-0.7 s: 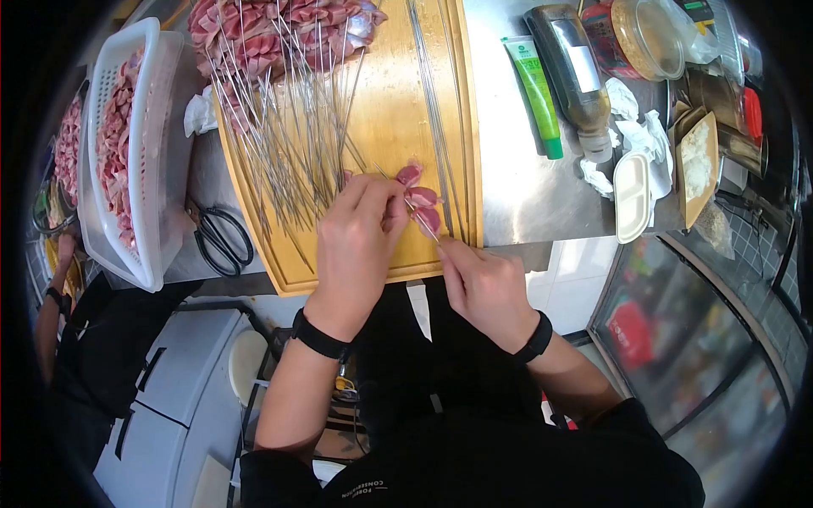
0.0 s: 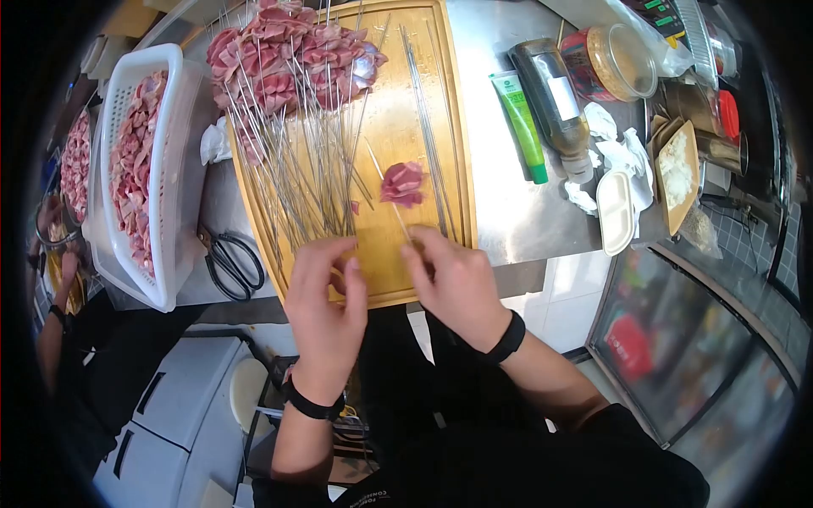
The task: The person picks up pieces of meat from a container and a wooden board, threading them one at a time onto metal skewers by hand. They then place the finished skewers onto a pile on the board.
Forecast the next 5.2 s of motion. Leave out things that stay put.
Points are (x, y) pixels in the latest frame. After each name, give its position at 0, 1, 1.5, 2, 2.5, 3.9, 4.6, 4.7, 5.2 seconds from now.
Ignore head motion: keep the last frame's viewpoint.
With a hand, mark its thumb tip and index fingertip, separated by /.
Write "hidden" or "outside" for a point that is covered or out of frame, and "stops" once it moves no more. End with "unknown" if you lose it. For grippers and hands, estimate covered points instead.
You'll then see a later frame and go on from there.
thin metal skewer: (396, 212) (409, 254) (416, 247) (418, 209) hidden (417, 243) (411, 248) (410, 246) (409, 233)
left hand: (352, 259)/(354, 243) (413, 200)/(416, 186) (409, 219)/(415, 207) (435, 261)/(441, 251) (405, 286)/(421, 278) (407, 207)/(413, 199) (404, 208)/(411, 202) (402, 207)/(411, 201) (411, 186)/(413, 175)
right hand: (415, 248)/(419, 242) (449, 194)/(459, 201) (458, 218)/(465, 220) (444, 307)/(452, 301) (477, 317)/(479, 288) (444, 306)/(441, 298) (429, 302)/(429, 294) (427, 300)/(429, 293) (425, 289)/(429, 292)

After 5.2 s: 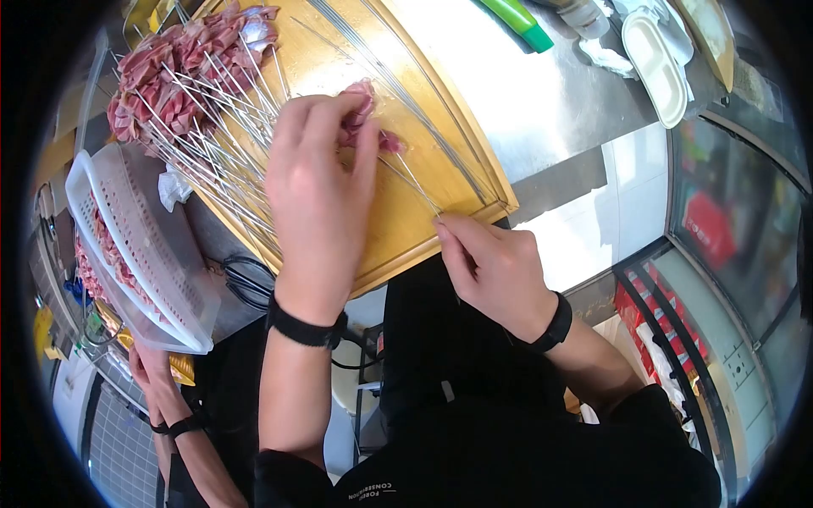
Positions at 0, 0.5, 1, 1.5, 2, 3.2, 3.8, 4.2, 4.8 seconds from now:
thin metal skewer: (408, 171) (416, 170) (418, 166) (411, 161) (401, 157) (401, 156) (403, 158) (403, 157) (394, 157)
pink meat slice: (354, 114) (370, 116) (371, 116) (366, 115) (364, 131) stops
pale pink meat slice: (361, 93) (361, 93) (361, 93) (361, 93) (361, 93) (355, 105) (355, 105) (357, 108) (352, 113)
left hand: (364, 119)/(357, 106) (366, 123)/(364, 110) (366, 124)/(365, 113) (360, 131)/(358, 119) (332, 121)/(324, 107) (341, 115)/(336, 111) (342, 115)/(335, 108) (352, 112)/(342, 108) (322, 163)/(295, 131)
right hand: (444, 234)/(452, 235) (454, 233)/(458, 230) (467, 224)/(471, 219) (460, 221)/(463, 218) (445, 212)/(447, 208) (454, 207)/(461, 204) (454, 214)/(463, 214) (451, 213)/(457, 208) (423, 201)/(425, 197)

